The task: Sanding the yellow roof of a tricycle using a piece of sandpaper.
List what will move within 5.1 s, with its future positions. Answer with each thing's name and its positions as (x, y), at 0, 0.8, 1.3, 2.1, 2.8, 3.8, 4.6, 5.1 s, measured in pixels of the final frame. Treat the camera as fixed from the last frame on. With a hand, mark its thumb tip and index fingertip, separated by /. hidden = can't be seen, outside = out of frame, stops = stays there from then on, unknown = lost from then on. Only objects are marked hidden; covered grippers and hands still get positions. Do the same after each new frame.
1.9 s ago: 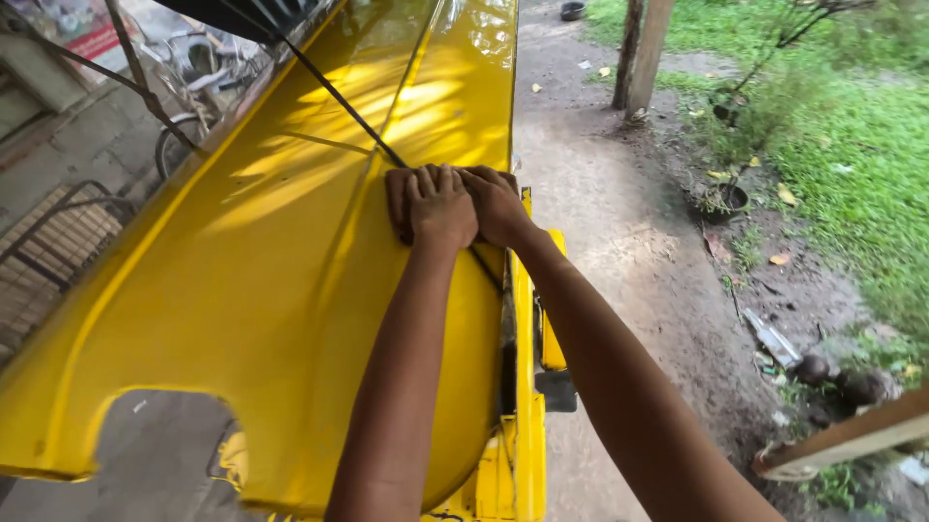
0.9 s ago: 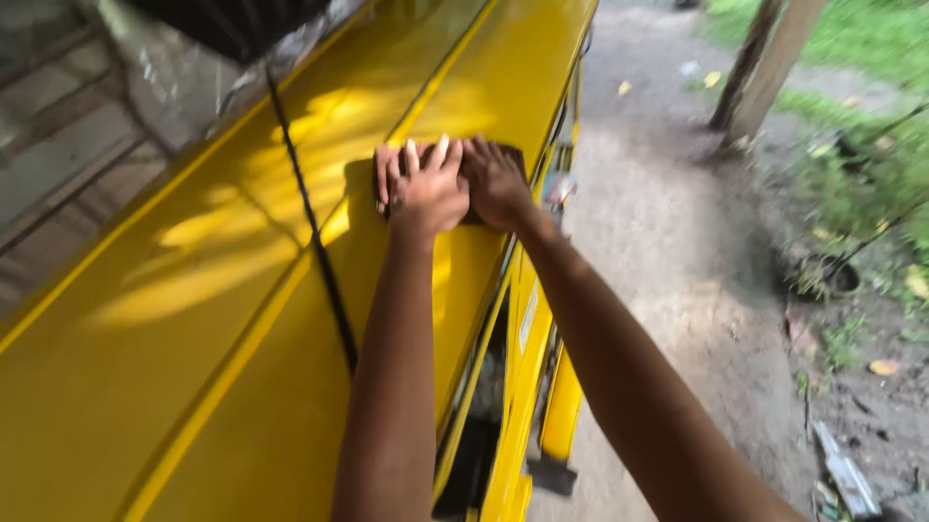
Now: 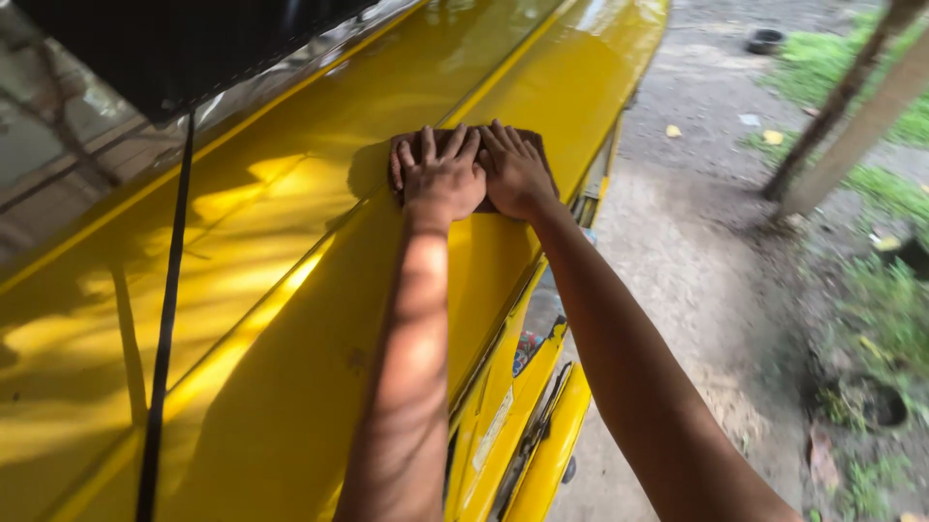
brown sandpaper sheet: (470, 173) (345, 285) (367, 411) (499, 135) (535, 119) (523, 64) (561, 92) (567, 88)
left hand: (478, 167)/(473, 133) (347, 296)/(321, 249) (378, 411)/(345, 351) (504, 136)/(489, 104) (542, 120)/(530, 90) (529, 63)/(510, 44) (570, 93)/(554, 66) (570, 86)/(557, 63)
right hand: (481, 154)/(482, 126) (343, 285)/(334, 234) (374, 401)/(359, 352) (504, 123)/(497, 96) (542, 107)/(538, 80) (526, 52)/(517, 35) (566, 81)/(555, 56) (573, 78)/(562, 53)

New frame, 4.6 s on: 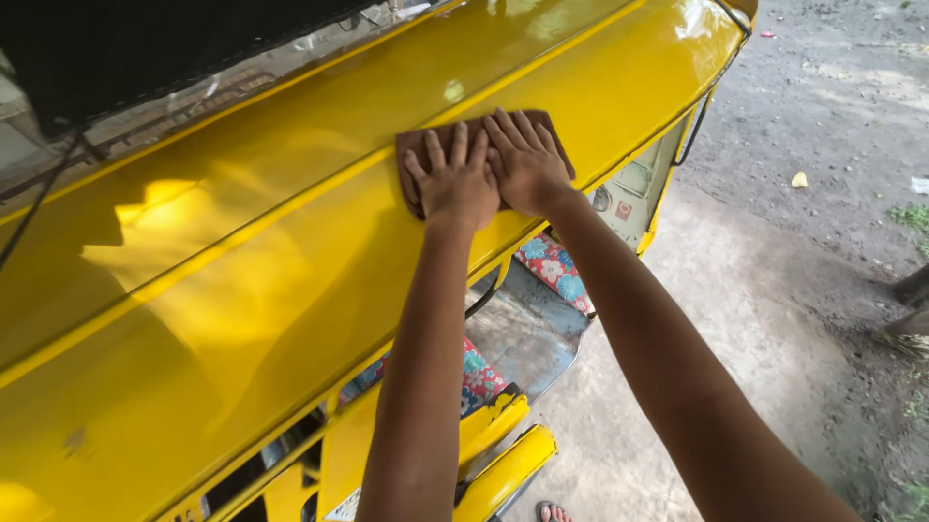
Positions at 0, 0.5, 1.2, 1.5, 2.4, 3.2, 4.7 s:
brown sandpaper sheet: (483, 164) (503, 156) (536, 48) (545, 55) (591, 99) (601, 7) outside
left hand: (490, 169)/(482, 130) (503, 156)/(499, 123) (534, 38)/(523, 21) (544, 50)/(534, 28) (594, 96)/(588, 65) outside outside
right hand: (488, 153)/(489, 116) (510, 147)/(510, 110) (534, 38)/(530, 18) (544, 49)/(542, 25) (596, 90)/(594, 57) (602, 1)/outside outside

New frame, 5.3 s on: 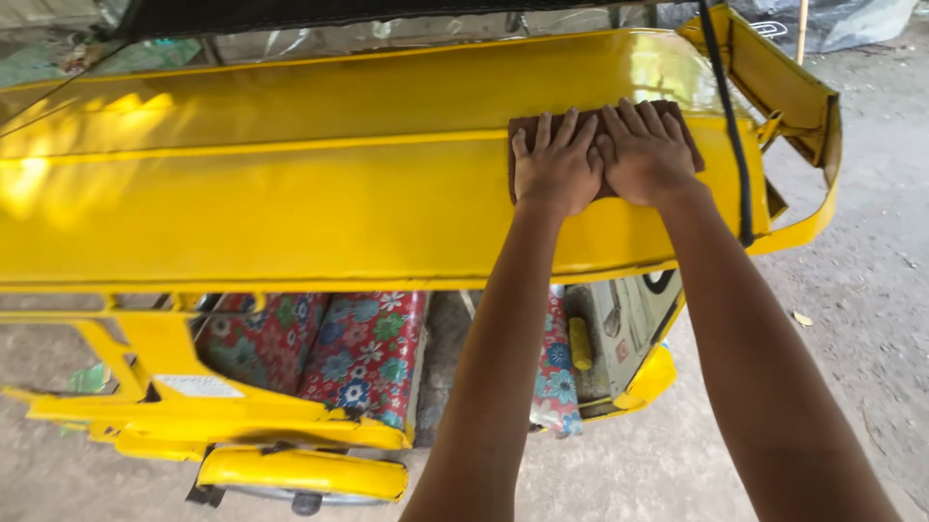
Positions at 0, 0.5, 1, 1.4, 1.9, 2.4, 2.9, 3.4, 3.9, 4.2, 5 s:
brown sandpaper sheet: (602, 152) (442, 222) (354, 166) (318, 125) (247, 146) (105, 219) (61, 186) (74, 142) (45, 161) outside (64, 151)
left hand: (595, 152)/(592, 118) (430, 228)/(426, 186) (339, 164)/(335, 131) (307, 117)/(304, 100) (229, 141)/(226, 120) (84, 227)/(74, 193) (36, 185)/(39, 162) (48, 136)/(53, 117) (19, 159)/(30, 136) outside (53, 141)/(71, 124)
right hand: (602, 140)/(608, 106) (437, 214)/(449, 173) (343, 152)/(354, 121) (308, 111)/(317, 90) (231, 131)/(244, 111) (99, 213)/(107, 179) (44, 176)/(62, 151) (67, 130)/(86, 111) (43, 165)/(71, 155) outside (35, 143)/(67, 120)

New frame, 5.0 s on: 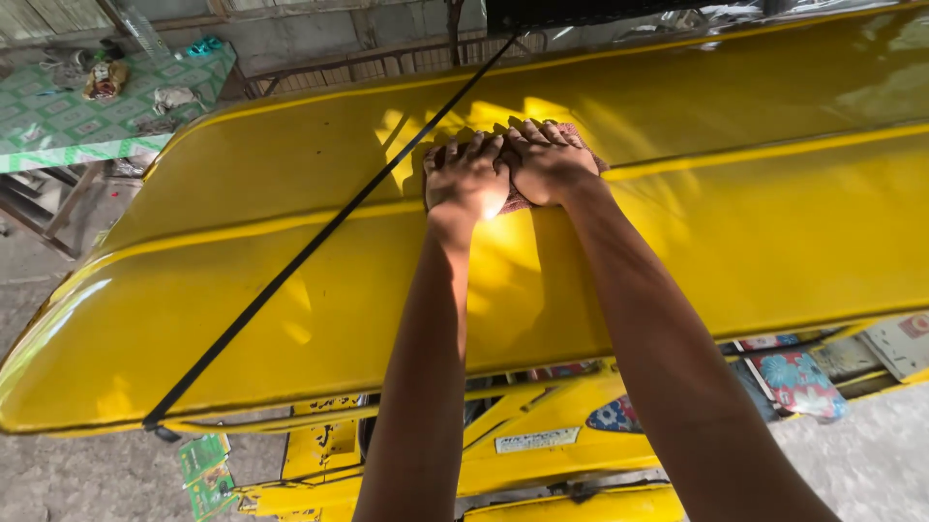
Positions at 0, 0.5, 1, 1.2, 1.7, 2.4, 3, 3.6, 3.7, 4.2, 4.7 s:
brown sandpaper sheet: (512, 170) (519, 189) (482, 296) (483, 290) (499, 172) (483, 201) (463, 277) (515, 176) (515, 175) (508, 236) (513, 264)
left hand: (503, 156)/(495, 131) (507, 184)/(498, 150) (475, 285)/(471, 250) (472, 280)/(470, 239) (489, 160)/(486, 129) (468, 194)/(466, 160) (455, 267)/(450, 225) (504, 166)/(500, 134) (508, 165)/(503, 135) (503, 227)/(501, 189) (504, 255)/(508, 214)
right hand: (503, 162)/(512, 125) (511, 187)/(517, 147) (480, 295)/(487, 247) (478, 280)/(492, 237) (494, 158)/(500, 125) (471, 198)/(480, 161) (457, 268)/(463, 224) (503, 165)/(510, 132) (506, 169)/(517, 134) (508, 232)/(531, 190) (506, 259)/(532, 216)

